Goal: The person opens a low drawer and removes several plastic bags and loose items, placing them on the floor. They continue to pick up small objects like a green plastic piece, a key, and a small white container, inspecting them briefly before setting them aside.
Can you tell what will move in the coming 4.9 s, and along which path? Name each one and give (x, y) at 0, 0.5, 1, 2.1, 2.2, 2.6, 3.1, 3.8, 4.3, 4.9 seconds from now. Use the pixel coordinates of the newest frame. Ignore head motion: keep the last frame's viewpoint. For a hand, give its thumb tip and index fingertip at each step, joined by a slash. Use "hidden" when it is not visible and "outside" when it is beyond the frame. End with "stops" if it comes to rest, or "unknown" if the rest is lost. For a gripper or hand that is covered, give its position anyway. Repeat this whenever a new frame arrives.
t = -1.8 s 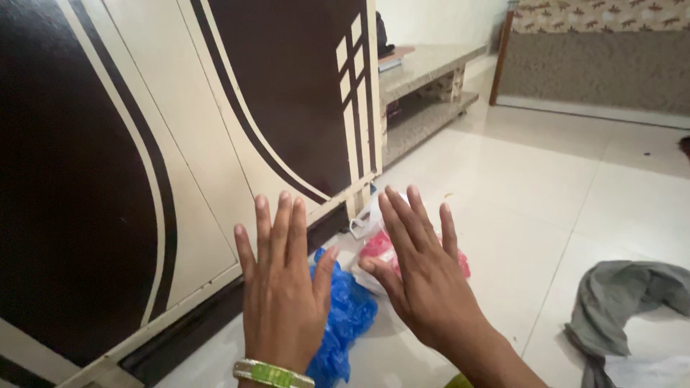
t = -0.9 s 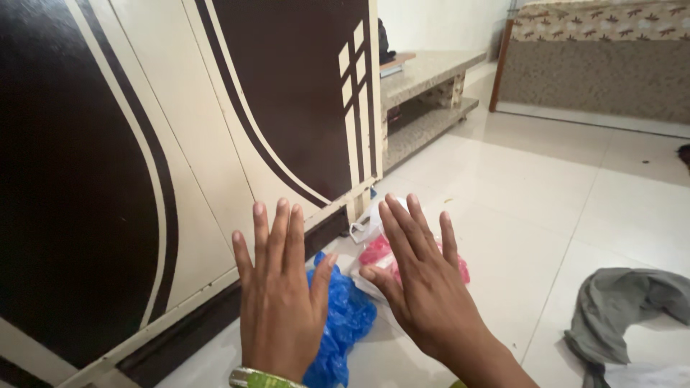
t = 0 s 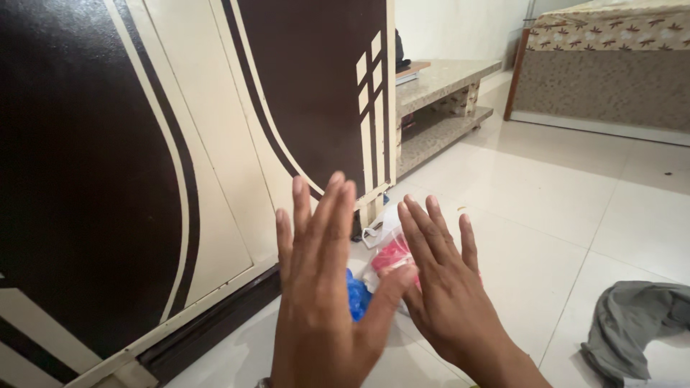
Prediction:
dark wooden drawer: (246, 304) (246, 304) (246, 304) (246, 304) (246, 304) (246, 304) (253, 292) (272, 301) (285, 320) (250, 325)
left hand: (404, 268)/(339, 190) (341, 238)/(295, 183) (271, 280)/(232, 242) (237, 315)/(208, 303) (236, 317)/(217, 316) (231, 325)/(235, 330) (229, 335)/(233, 340) (249, 344)/(262, 341) (314, 343)/(328, 344) (305, 351)/(289, 339)
right hand: (394, 269)/(406, 206) (367, 275)/(392, 204) (307, 304)/(323, 237) (252, 311)/(267, 286) (255, 302)/(270, 287) (284, 270)/(283, 270) (288, 271)/(284, 276) (317, 287)/(312, 292) (348, 313)/(341, 318) (313, 334)/(297, 313)

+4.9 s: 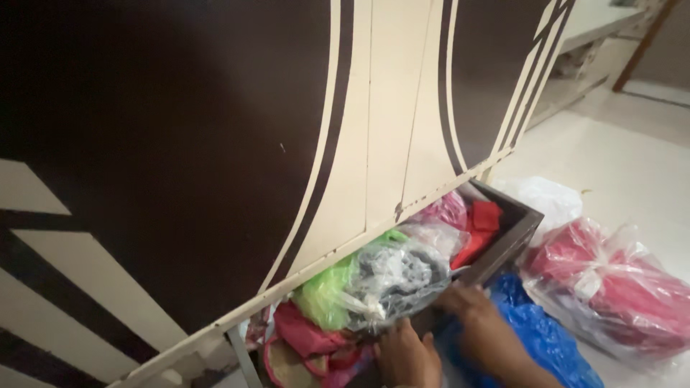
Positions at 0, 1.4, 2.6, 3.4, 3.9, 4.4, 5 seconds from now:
dark wooden drawer: (388, 302) (412, 306) (463, 361) (459, 341) (445, 332) (425, 340) (409, 328)
left hand: (431, 339)/(407, 319) (451, 366)/(426, 355) outside/(458, 383) outside/(442, 370) outside/(441, 359) outside/(442, 365) (437, 377)/(429, 364)
right hand: (457, 326)/(436, 295) (456, 369)/(445, 341) outside/(468, 367) outside/(461, 357) outside/(455, 344) outside/(457, 352) outside/(454, 360)

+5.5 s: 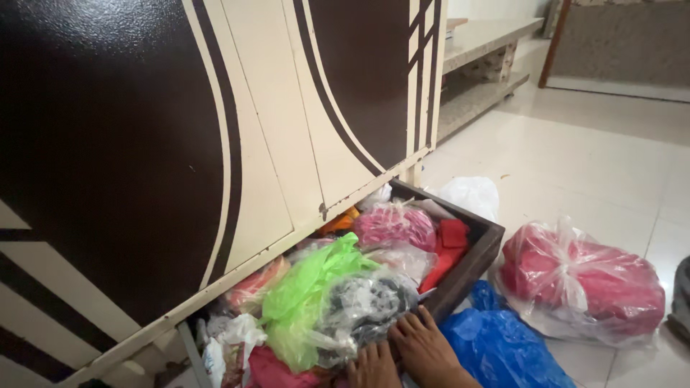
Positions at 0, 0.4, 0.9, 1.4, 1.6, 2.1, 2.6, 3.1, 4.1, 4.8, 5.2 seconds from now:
green plastic bag: (307, 293) (307, 293) (307, 293) (307, 293) (307, 293) (317, 295) (325, 288) (375, 262) (610, 294) (639, 339) (639, 339)
clear bag of dark items: (367, 309) (367, 309) (367, 309) (367, 309) (367, 309) (379, 318) (392, 307) (463, 260) outside outside outside
left hand: (385, 349)/(382, 345) (399, 355)/(396, 353) (400, 364)/(396, 356) (340, 382)/(321, 345) (345, 380)/(318, 325) (337, 366)/(324, 326) (357, 330)/(353, 315) (382, 326)/(382, 296) (679, 321)/(685, 267) (435, 344)/(429, 293) (325, 376)/(302, 343)
right hand: (399, 348)/(394, 333) (404, 352)/(399, 339) (404, 360)/(397, 344) (387, 365)/(375, 335) (361, 378)/(348, 322) (360, 361)/(349, 336) (345, 348)/(346, 301) (438, 302)/(444, 271) outside (507, 309)/(524, 258) (359, 361)/(369, 301)

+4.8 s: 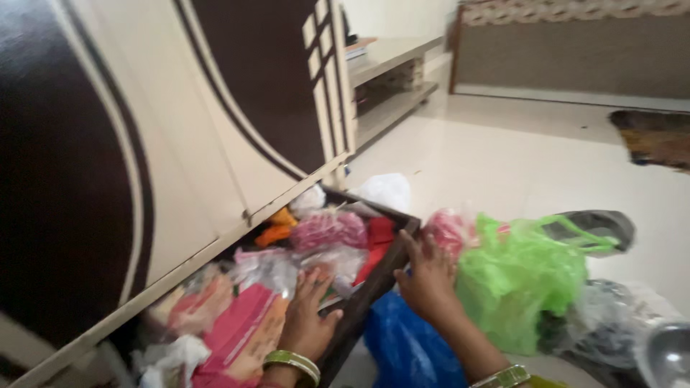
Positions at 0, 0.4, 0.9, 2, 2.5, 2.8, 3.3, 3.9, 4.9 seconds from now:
pink and orange printed bag: (246, 336) (246, 336) (251, 337) (274, 297) (345, 244) (423, 187) (610, 204) (499, 216) (499, 216)
crumpled white plastic bag: (172, 361) (172, 361) (159, 382) (222, 319) (288, 253) (364, 198) (551, 154) hidden hidden
jute pouch with pink trim: hidden hidden hidden (202, 383) (202, 383) (202, 383) (202, 383) (202, 383) (220, 378)
pink plastic packet: hidden hidden hidden (299, 355) (299, 355) (299, 355) (299, 355) (299, 355) (274, 385)
left hand: (339, 315)/(331, 272) (252, 371)/(228, 345) (226, 376)/(168, 359) (253, 323)/(254, 321) (326, 314)/(293, 276) (403, 277)/(370, 229) (573, 257)/(553, 201) (393, 314)/(370, 274) (249, 382)/outside
right hand: (397, 275)/(405, 230) (279, 347)/(285, 291) (261, 384)/(246, 371) (250, 368)/(252, 324) (325, 309)/(329, 286) (394, 265)/(398, 244) (549, 234)/(597, 190) (400, 289)/(404, 256) outside/(272, 379)

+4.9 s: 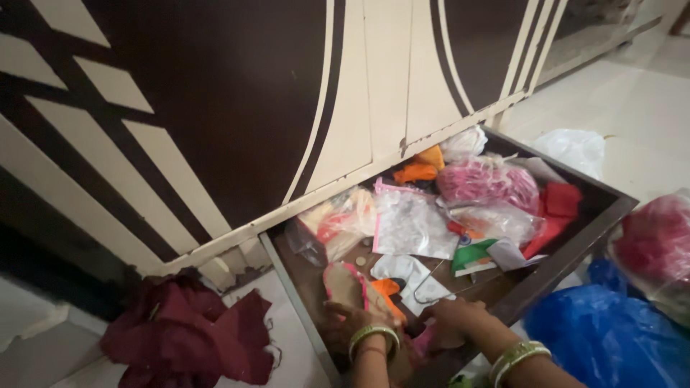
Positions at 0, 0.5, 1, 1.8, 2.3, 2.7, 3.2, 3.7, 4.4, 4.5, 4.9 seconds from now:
jute pouch with pink trim: (356, 302) (372, 280) (343, 262) (385, 282) (388, 273) (425, 239) (592, 228) outside outside stops
pink plastic packet: (426, 336) (439, 303) (411, 286) (386, 245) (389, 231) (436, 181) (631, 135) outside outside stops
left hand: (379, 315)/(340, 314) (375, 272)/(359, 277) (344, 253)/(346, 256) (390, 286)/(382, 282) (395, 273)/(388, 282) (415, 244)/(413, 239) (620, 281)/(624, 258) outside outside outside (454, 300)/(454, 283)
right hand: (434, 358)/(420, 328) (432, 317)/(423, 294) (426, 288)/(434, 283) (406, 298)/(427, 272) (412, 307)/(420, 280) (435, 280)/(448, 252) (689, 276)/outside outside outside outside (478, 313)/(468, 291)

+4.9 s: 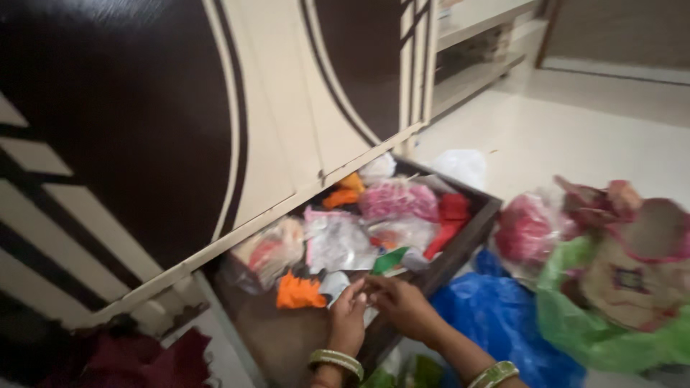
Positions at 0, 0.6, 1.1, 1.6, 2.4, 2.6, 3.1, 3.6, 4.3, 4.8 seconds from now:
small white cloth piece with thin wire: (336, 287) (343, 292) (342, 291) (341, 294) (343, 293) (345, 289) (350, 283) (369, 345) (571, 310) outside
left hand: (364, 296)/(365, 282) (351, 309)/(348, 303) (350, 304)/(358, 303) (334, 284)/(347, 287) (340, 295)/(346, 285) (337, 291)/(344, 285) (312, 271)/(338, 264) (369, 285)/(378, 276) (563, 232)/(538, 199) (687, 245)/(671, 228)
right hand: (377, 301)/(370, 285) (344, 315)/(346, 284) (345, 322)/(347, 307) (346, 299)/(341, 288) (341, 297)/(333, 260) (346, 299)/(339, 286) (366, 278)/(356, 252) (386, 329)/(365, 307) (637, 313)/(605, 277) outside

